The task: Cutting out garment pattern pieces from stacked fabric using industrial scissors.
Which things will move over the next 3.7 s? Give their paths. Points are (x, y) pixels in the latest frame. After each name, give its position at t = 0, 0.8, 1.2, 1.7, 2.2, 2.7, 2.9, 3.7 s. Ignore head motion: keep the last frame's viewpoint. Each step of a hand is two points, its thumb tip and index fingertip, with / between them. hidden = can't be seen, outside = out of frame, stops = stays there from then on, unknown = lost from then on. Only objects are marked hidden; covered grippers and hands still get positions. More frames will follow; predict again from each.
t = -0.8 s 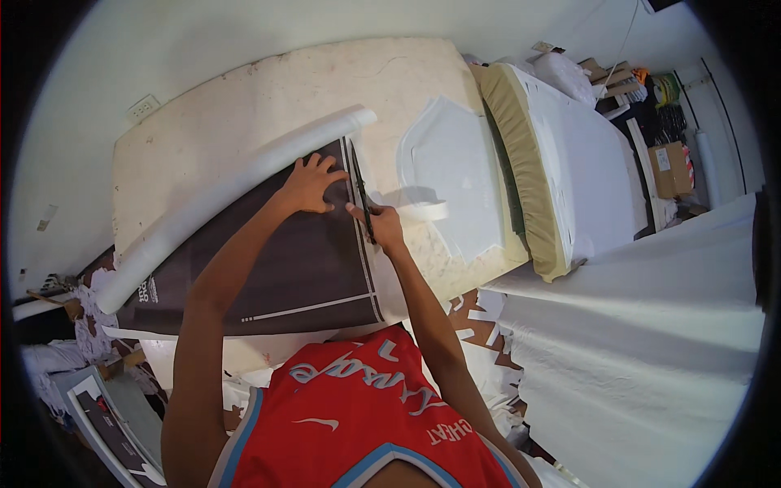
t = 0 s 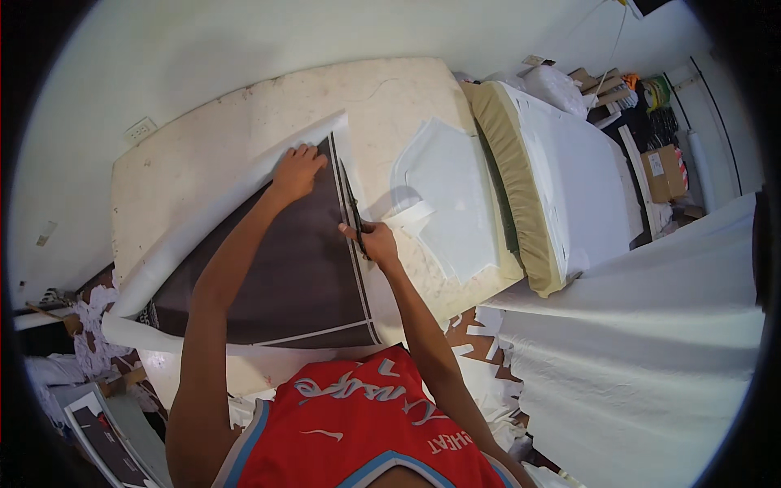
large black scissors: (355, 213) (349, 185) (344, 163) (345, 142) (411, 255) (477, 314) (490, 327) (255, 362)
dark printed pattern sheet with curled white edge: (275, 262) (269, 254) (272, 256) (278, 250) (247, 229) (259, 237) (257, 239) (248, 269)
long white paper strip: (409, 216) (409, 216) (409, 216) (409, 216) (409, 216) (394, 185) (423, 180) hidden
left hand: (311, 184)/(322, 164) (308, 192)/(331, 160) (311, 190)/(333, 157) (311, 192)/(330, 157) (390, 137)/(386, 121) (407, 138)/(402, 125) (479, 231)/(481, 230) (146, 311)/(155, 324)
right hand: (343, 227)/(359, 244) (336, 195)/(353, 215) (333, 169)/(349, 187) (330, 150)/(347, 168) (394, 279)/(405, 296) (447, 355)/(455, 360) (456, 365)/(463, 372) (273, 390)/(292, 379)

